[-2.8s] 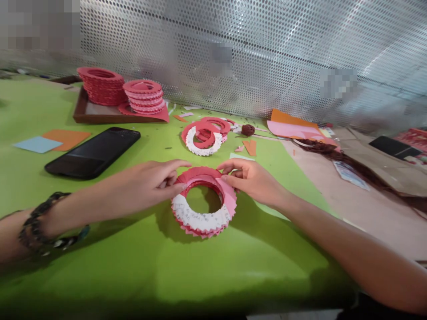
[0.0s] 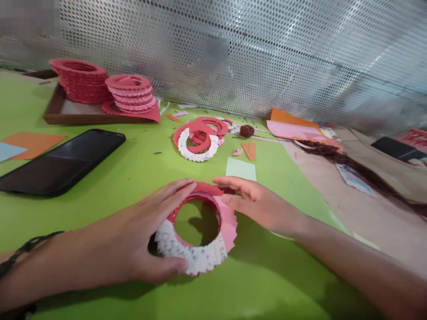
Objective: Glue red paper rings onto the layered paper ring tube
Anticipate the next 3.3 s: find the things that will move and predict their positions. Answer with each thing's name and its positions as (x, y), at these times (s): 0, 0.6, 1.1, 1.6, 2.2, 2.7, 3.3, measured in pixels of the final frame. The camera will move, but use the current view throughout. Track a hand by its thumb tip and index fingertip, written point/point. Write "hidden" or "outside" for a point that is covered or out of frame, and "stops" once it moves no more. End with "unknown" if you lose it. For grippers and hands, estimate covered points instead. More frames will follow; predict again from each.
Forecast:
layered red, pink and white paper ring tube: (197, 228) hidden hidden (195, 213) (201, 203) (203, 206) (203, 210)
left hand: (173, 254)/(193, 185) (181, 254)/(205, 178) (187, 215)/(196, 183) (187, 182)/(181, 181) (188, 223)/(188, 174) (190, 239)/(185, 178) (181, 248)/(191, 184)
right hand: (213, 197)/(207, 181) (216, 210)/(213, 216) (229, 199)/(220, 197) (214, 186)/(211, 180) (211, 240)/(206, 179) (214, 254)/(205, 180) (218, 258)/(204, 183)

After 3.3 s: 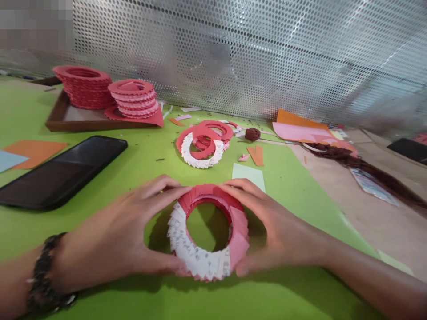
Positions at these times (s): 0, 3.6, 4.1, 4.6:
layered red, pink and white paper ring tube: (209, 231) (196, 249) stops

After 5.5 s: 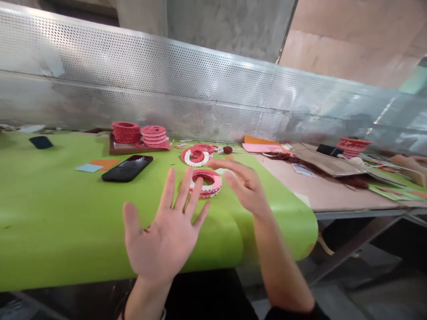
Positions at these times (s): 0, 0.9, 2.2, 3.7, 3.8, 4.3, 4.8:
layered red, pink and white paper ring tube: (205, 184) (204, 196) (198, 155) stops
left hand: (129, 200)/(168, 163) (186, 226)/(197, 187) (192, 161)/(194, 148) (187, 159)/(187, 145) (187, 157)/(186, 148) (189, 157)/(188, 142) (189, 159)/(188, 147)
right hand: (220, 170)/(205, 155) (206, 225)/(202, 203) (205, 156)/(202, 151) (208, 158)/(204, 149) (208, 158)/(204, 148) (207, 158)/(202, 149) (205, 162)/(203, 153)

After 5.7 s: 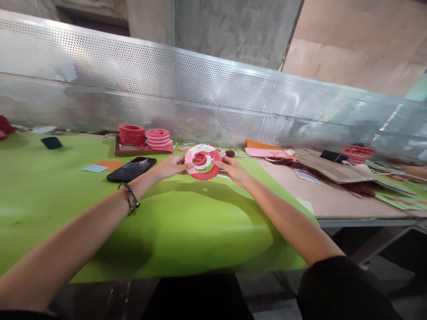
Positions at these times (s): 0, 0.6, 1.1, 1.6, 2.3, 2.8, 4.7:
layered red, pink and white paper ring tube: (203, 163) (203, 162) (203, 165) (203, 167) (203, 164) (200, 167) (200, 181)
left hand: (196, 164)/(193, 168) (196, 165)/(195, 165) (195, 162)/(196, 161) (198, 163)/(195, 160) (198, 167)/(199, 161) (189, 170)/(199, 160) (188, 188)/(197, 167)
right hand: (211, 162)/(211, 161) (211, 161)/(211, 159) (210, 162)/(210, 160) (210, 162)/(210, 162) (207, 167)/(205, 165) (204, 170)/(203, 168) (201, 189)/(199, 174)

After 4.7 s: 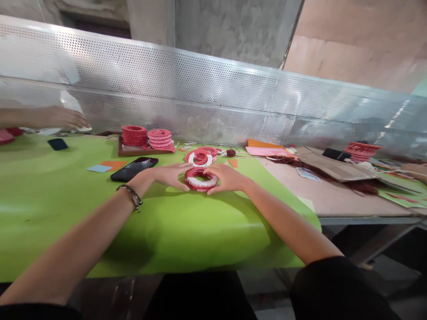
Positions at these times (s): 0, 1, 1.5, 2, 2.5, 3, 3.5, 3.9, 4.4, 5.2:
clear plastic glue bottle: hidden (89, 130) (136, 127) (200, 123) (217, 142) (202, 137) (201, 142) (199, 142) (201, 144) (211, 145)
left hand: (189, 186)/(198, 166) (99, 93)/(79, 77) unknown
right hand: (203, 188)/(201, 173) (194, 192)/(198, 172) (195, 191)/(197, 174) (204, 148)/(212, 129) (227, 131)/(230, 141) (196, 131)/(206, 135) (195, 153)/(197, 151) (189, 148)/(198, 151) (191, 159)/(197, 159) (199, 158)/(204, 160)

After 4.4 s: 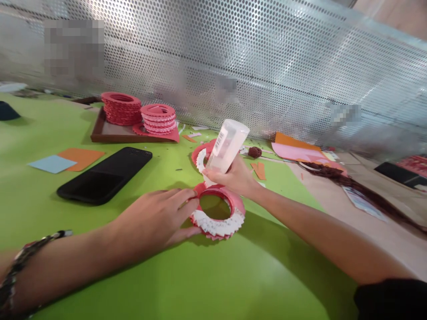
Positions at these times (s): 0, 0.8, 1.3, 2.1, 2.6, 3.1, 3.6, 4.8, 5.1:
layered red, pink and white paper ring tube: (218, 210) (216, 210) (229, 238) (231, 238) (232, 233) (229, 226) stops
clear plastic glue bottle: (225, 153) (242, 156) (256, 159) (255, 171) (295, 173) (279, 200) (272, 205) (265, 198) (279, 205)
left hand: (194, 225)/(195, 206) (192, 225)/(193, 210) (205, 242)/(194, 201) (216, 259)/(206, 190) (223, 254)/(210, 190) (230, 242)/(211, 187) (227, 238)/(214, 183) (228, 238)/(213, 185) (229, 241)/(212, 187)
right hand: (201, 171)/(211, 171) (215, 170)/(222, 172) (232, 159)/(234, 174) (218, 189)/(227, 192) (242, 186)/(255, 197) (225, 211)/(236, 221) (220, 219)/(238, 226) (219, 209)/(234, 216) (231, 220)/(248, 228)

